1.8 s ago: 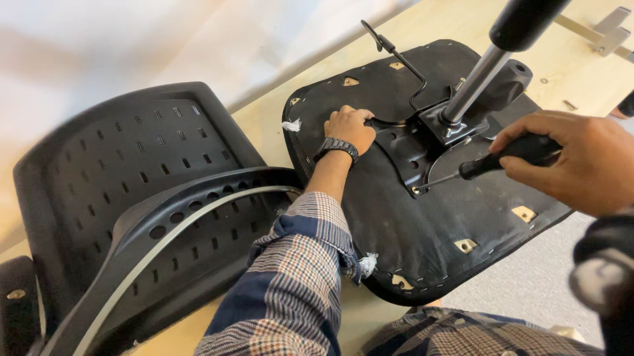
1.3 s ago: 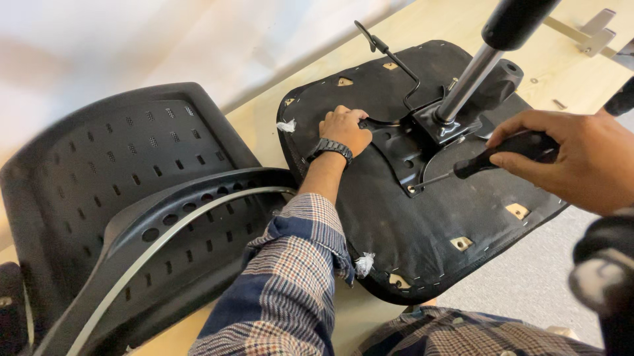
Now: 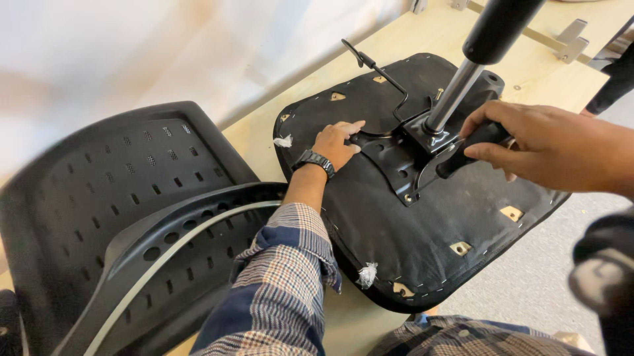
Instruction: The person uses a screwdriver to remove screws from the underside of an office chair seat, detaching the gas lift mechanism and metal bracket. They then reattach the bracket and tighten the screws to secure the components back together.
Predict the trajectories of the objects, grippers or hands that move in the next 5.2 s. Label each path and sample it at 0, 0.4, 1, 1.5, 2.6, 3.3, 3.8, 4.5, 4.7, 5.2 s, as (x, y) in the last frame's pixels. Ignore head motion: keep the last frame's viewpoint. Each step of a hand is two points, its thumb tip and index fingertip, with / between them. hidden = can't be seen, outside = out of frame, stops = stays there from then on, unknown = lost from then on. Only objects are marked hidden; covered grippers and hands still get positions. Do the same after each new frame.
black-handled screwdriver: (464, 155) (462, 158) (458, 160) (465, 152) (466, 169) (459, 164) (469, 165) (478, 179) (480, 158) (463, 170)
left hand: (355, 146)/(362, 119) (355, 145)/(361, 125) (346, 146)/(357, 125) (344, 143)/(357, 126) (350, 150)/(362, 130) (349, 149)/(361, 129) (348, 147)/(360, 126) (344, 143)/(348, 112) stops
right hand: (470, 152)/(476, 138) (456, 142)/(480, 140) (467, 144)/(498, 160) (480, 158)/(481, 135) (468, 162)/(481, 159) (454, 160)/(464, 156) (480, 149)/(503, 145) (489, 165)/(527, 197) (481, 173)/(486, 149) (473, 147)/(495, 171)

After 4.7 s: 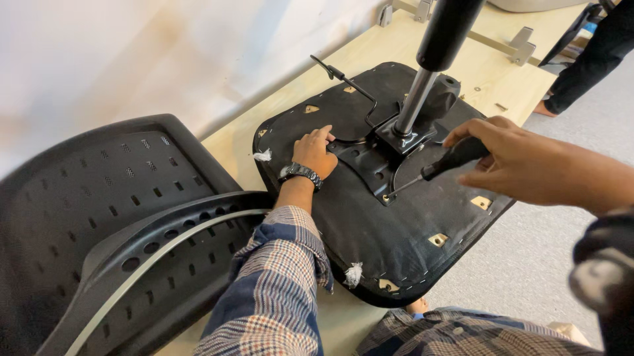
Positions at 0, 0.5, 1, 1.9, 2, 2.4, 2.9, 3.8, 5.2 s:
black-handled screwdriver: (448, 161) (431, 174) (531, 161) (528, 95) (521, 97) (498, 100) (508, 114) (484, 127) (458, 137)
brass screw: (501, 107) (501, 107) (501, 107) (501, 107) (501, 107) (492, 103) (504, 127) (486, 140) hidden
left hand: (326, 155)/(330, 130) (327, 154)/(331, 129) (325, 155)/(329, 127) (341, 199)/(322, 172) (345, 204)/(328, 177) (361, 213)/(341, 180) (414, 190)/(386, 171) (446, 165)/(426, 165) (443, 154)/(436, 159)
right hand: (449, 175)/(454, 152) (437, 152)/(461, 172) (573, 136)/(574, 139) (504, 103)/(509, 106) (498, 104)/(503, 105) (487, 110)/(491, 115) (505, 125)/(497, 118) (485, 137)/(474, 135) (460, 147)/(460, 143)

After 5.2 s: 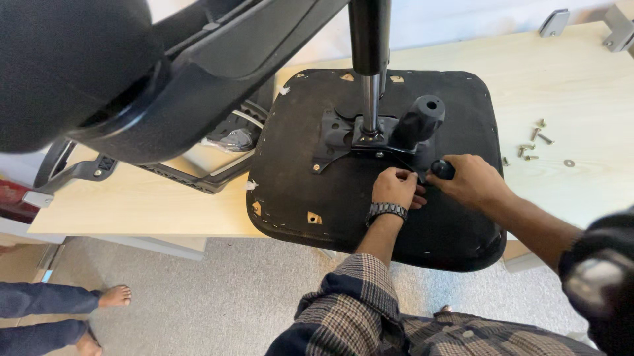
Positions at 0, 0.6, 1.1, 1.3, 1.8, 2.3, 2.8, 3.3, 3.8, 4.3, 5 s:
black-handled screwdriver: (442, 170) (443, 173) (525, 162) (520, 139) (496, 134) (493, 135) (487, 130) (484, 129) (471, 126) stops
left hand: (415, 173)/(413, 176) (421, 178)/(416, 171) (437, 178)/(434, 176) (437, 177)/(433, 177) (435, 178)/(432, 177) (435, 178)/(433, 177) (435, 177)/(435, 176) (436, 176)/(434, 175) (435, 176)/(434, 174) (440, 173)/(435, 170) (470, 158)/(456, 134)
right hand: (430, 177)/(445, 179) (427, 175)/(449, 180) (523, 137)/(521, 131) (536, 124)/(550, 103) (501, 121)/(519, 102) (496, 125)/(515, 103) (490, 124)/(502, 97) (482, 130)/(494, 103) (478, 119)/(475, 102) (472, 125)/(477, 88) (469, 112)/(500, 108)

